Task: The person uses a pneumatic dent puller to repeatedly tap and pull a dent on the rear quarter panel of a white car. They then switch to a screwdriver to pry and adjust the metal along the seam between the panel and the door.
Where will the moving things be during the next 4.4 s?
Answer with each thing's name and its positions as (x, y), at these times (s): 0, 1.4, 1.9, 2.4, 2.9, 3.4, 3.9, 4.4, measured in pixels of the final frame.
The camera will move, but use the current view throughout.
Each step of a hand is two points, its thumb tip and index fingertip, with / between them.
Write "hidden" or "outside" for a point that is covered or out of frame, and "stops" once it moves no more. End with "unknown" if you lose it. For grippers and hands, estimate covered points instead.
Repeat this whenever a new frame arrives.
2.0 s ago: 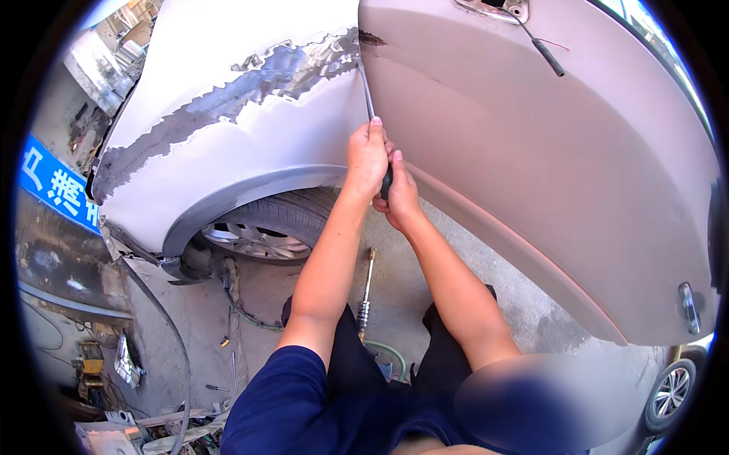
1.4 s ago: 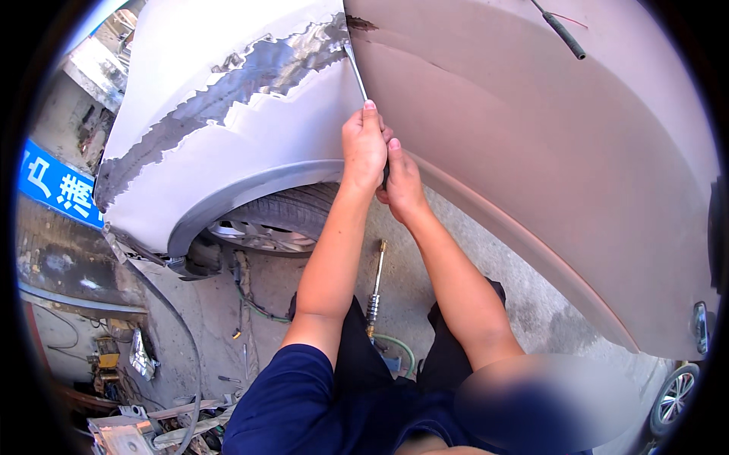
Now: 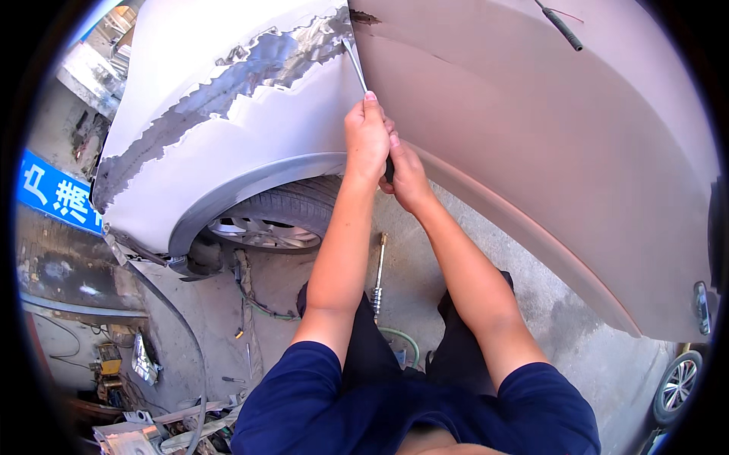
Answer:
long flat screwdriver with green and yellow handle: (368, 100) (370, 90) (370, 89) (345, 107) (360, 94) (335, 45) (363, 96) (361, 92)
left hand: (369, 92)/(381, 115) (367, 85)/(381, 112) (370, 83)/(389, 107) (349, 100)/(361, 127) (360, 90)/(371, 117) (344, 51)/(366, 81) (364, 92)/(375, 119) (361, 87)/(373, 113)
right hand: (397, 134)/(380, 152) (380, 139)/(379, 144) (389, 134)/(391, 134) (356, 151)/(352, 153) (366, 138)/(365, 142) (363, 109)/(363, 117) (369, 142)/(368, 148) (370, 139)/(370, 147)

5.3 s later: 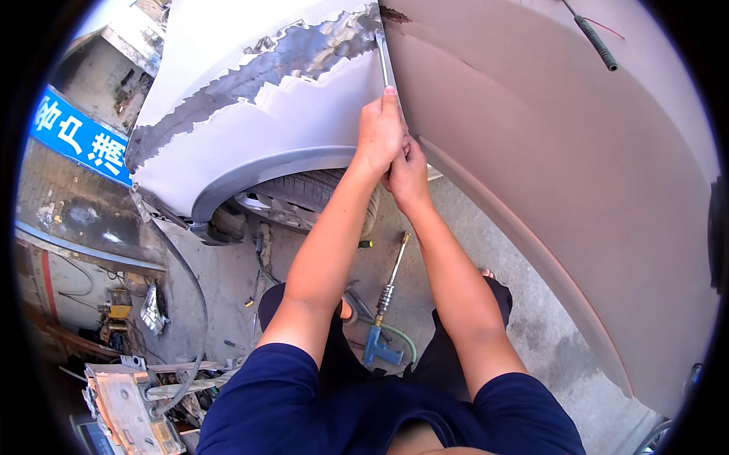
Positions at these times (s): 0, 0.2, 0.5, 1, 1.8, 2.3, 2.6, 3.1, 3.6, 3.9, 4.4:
long flat screwdriver with green and yellow handle: (391, 93) (388, 91) (388, 96) (383, 80) (387, 87) (382, 93) (384, 86) (379, 87) (382, 84) (383, 87) (368, 94)
left hand: (390, 85)/(397, 115) (390, 86)/(395, 116) (389, 87)/(394, 117) (387, 77)/(397, 108) (391, 83)/(397, 114) (388, 84)/(397, 115) (388, 81)/(398, 112) (386, 83)/(394, 114) (388, 80)/(395, 110) (391, 82)/(397, 112) (371, 95)/(382, 126)
right hand: (390, 135)/(394, 147) (387, 137)/(391, 149) (386, 139)/(390, 150) (390, 130)/(390, 139) (387, 134)/(391, 148) (388, 138)/(391, 150) (391, 134)/(394, 146) (388, 134)/(389, 149) (388, 132)/(391, 147) (390, 133)/(390, 144) (371, 140)/(369, 155)

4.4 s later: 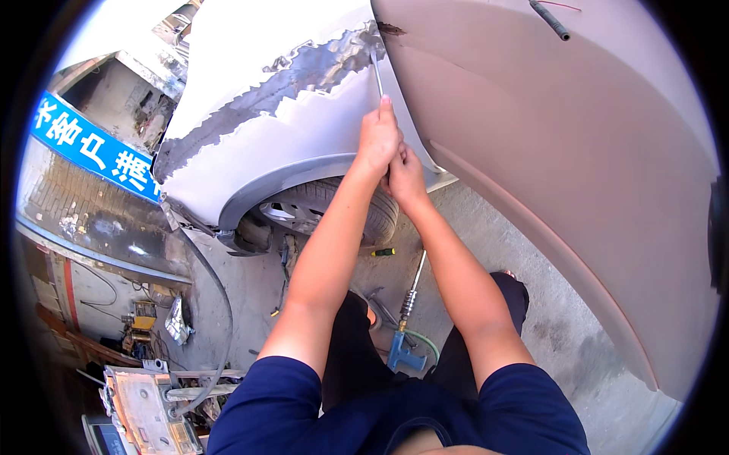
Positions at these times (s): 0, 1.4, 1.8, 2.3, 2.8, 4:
long flat screwdriver with green and yellow handle: (384, 102) (412, 320) (427, 313) (460, 307) stops
slide-hammer dent puller with blue pistol grip: (408, 305) (408, 305) (408, 305) (408, 305) (417, 311) (384, 263)
left hand: (385, 101)/(397, 130) (416, 332)/(410, 329) (433, 330)/(423, 318) (387, 345)/(383, 344) (409, 369)/(399, 363) (379, 320)/(407, 323)
right hand: (389, 143)/(387, 158) (427, 259)/(433, 245) (443, 260)/(447, 248) (425, 265)/(431, 252) (408, 302)/(416, 308) (372, 210)/(364, 228)

